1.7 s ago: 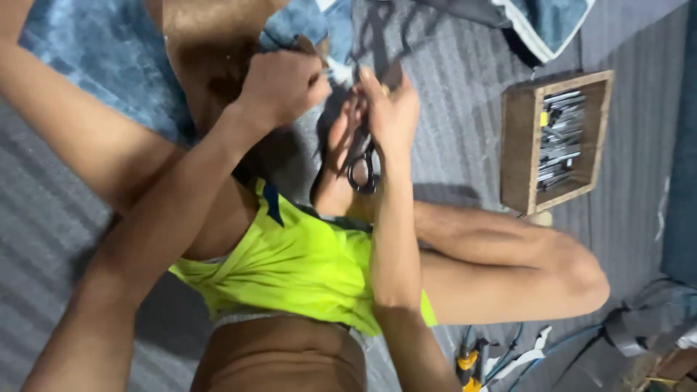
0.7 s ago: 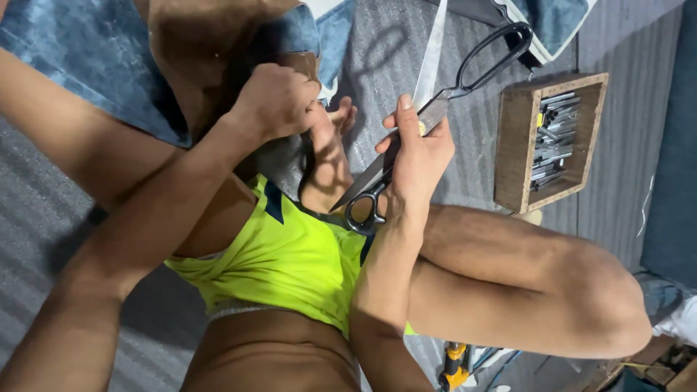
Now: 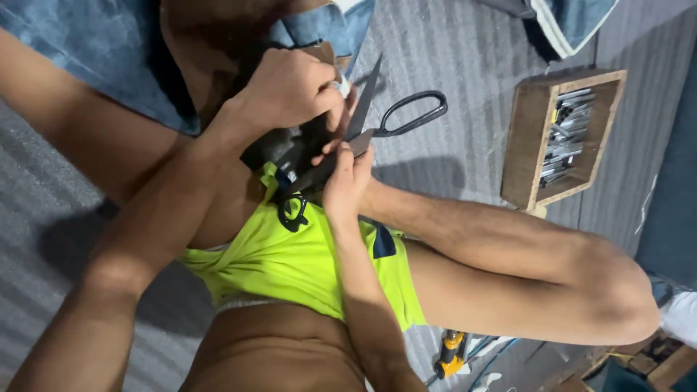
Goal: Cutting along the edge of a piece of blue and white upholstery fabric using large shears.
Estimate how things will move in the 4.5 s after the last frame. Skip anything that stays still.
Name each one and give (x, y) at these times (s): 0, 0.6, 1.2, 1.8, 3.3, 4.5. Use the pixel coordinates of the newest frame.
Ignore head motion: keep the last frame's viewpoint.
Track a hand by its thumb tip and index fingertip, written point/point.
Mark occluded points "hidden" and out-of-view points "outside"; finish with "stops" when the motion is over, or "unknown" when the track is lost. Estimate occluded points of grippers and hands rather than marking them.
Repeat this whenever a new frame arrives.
large black-handled shears: (351, 147) (351, 137) (336, 116) (335, 105) (337, 93) (354, 96)
blue and white upholstery fabric with brown backing: (251, 38) (278, 42) (293, 9) (320, 12) (358, 19) (365, 37)
left hand: (334, 95)/(320, 98) (376, 73)/(360, 77) (355, 47)/(339, 65) (363, 63)/(346, 78) (369, 81)/(351, 101) (365, 96)/(352, 116)
right hand: (347, 138)/(345, 136) (345, 131)/(339, 129) (328, 119)/(326, 117) (328, 103)/(327, 103) (324, 98)/(335, 86) (346, 90)/(345, 89)

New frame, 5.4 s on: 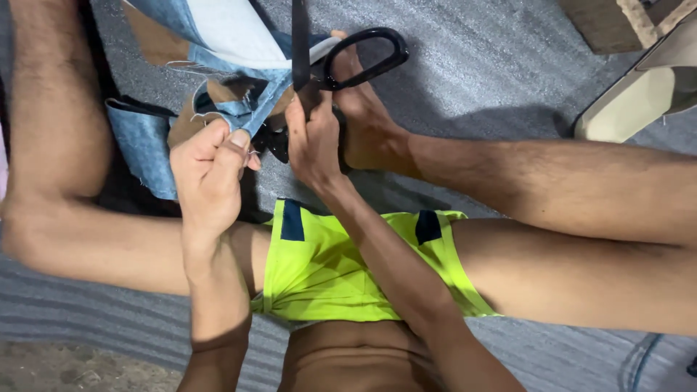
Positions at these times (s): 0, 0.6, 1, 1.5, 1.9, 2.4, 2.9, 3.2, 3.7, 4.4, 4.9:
large black-handled shears: (306, 89) (323, 94) (319, 91) (329, 100) (320, 89) (339, 118) (368, 132) (327, 105) (287, 104) (319, 142) (383, 145)
blue and white upholstery fabric with brown backing: (223, 63) (237, 67) (238, 64) (217, 44) (191, 49) (182, 34) (178, 25) (179, 40) (185, 57) (163, 63) (236, 40)
left hand: (241, 134)/(251, 159) (191, 154)/(202, 189) (206, 156)/(216, 188) (175, 155)/(188, 182) (181, 154)/(194, 185) (135, 91)/(157, 116) (257, 65)/(231, 57) (251, 99)/(247, 112) (244, 108)/(253, 123) (222, 115)/(233, 135) (288, 105)/(290, 91)
right hand: (297, 99)/(304, 85) (307, 104)/(304, 102) (304, 103)/(313, 97) (310, 111)/(314, 111) (303, 102)/(314, 93) (321, 127)/(320, 128) (343, 139)/(343, 140) (314, 115)/(323, 102) (269, 108)/(285, 67) (302, 141)/(306, 131) (363, 143)/(365, 147)

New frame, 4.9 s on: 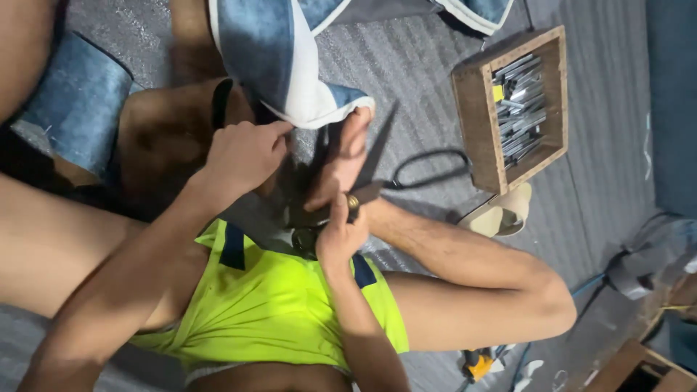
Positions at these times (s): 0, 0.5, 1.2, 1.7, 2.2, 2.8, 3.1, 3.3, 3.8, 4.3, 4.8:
large black-handled shears: (354, 201) (375, 226) (359, 224) (355, 220) (316, 156) (317, 157) (313, 157) (312, 160) (316, 155) stops
blue and white upholstery fabric with brown backing: (256, 71) (260, 49) (296, 52) (266, 88) (262, 105) (254, 112) (252, 111) (251, 111) (266, 116) stops
left hand: (284, 143)/(284, 130) (294, 58)/(281, 55) (358, 99)/(328, 76) (314, 142)/(297, 151) (307, 158)/(289, 175) (302, 169)/(282, 183) (301, 170)/(283, 181) (298, 173)/(279, 185) (291, 179)/(271, 188) (292, 183)/(268, 192) (291, 188)/(265, 196)
right hand: (341, 195)/(336, 198) (365, 219)/(348, 223) (348, 220)/(339, 221) (348, 215)/(339, 211) (307, 161)/(304, 154) (294, 165)/(294, 147) (286, 177)/(269, 179) (292, 177)/(272, 175) (287, 163)/(285, 155) (294, 154)/(294, 141) (292, 159)/(291, 153)

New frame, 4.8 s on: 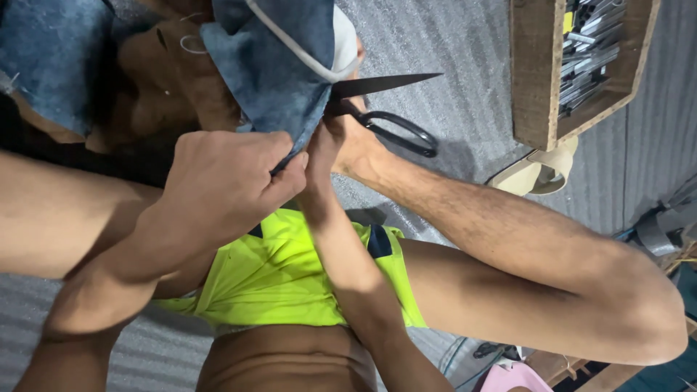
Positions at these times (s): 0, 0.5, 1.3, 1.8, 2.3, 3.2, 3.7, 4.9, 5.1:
large black-handled shears: (335, 100) (334, 100) (337, 103) (340, 107) (347, 114) (340, 139) (311, 108) (315, 124) (317, 114)
blue and white upholstery fabric with brown backing: (265, 65) (260, 69) (265, 71) (261, 70) (254, 50) (213, 47) (203, 43) (163, 39) (155, 38)
left hand: (302, 163)/(271, 170) (300, 169)/(267, 174) (294, 196)/(255, 199) (288, 212)/(245, 214) (220, 133)/(185, 141) (266, 86)/(261, 89) (251, 93)/(251, 107) (190, 176)/(191, 181) (168, 167)/(180, 159)
right hand: (306, 109)/(304, 101) (310, 111)/(304, 101) (307, 121)/(309, 109) (317, 114)/(315, 109) (333, 118)/(322, 112) (322, 134)/(325, 134) (295, 109)/(297, 105) (285, 130)/(291, 121) (296, 110)/(302, 110)

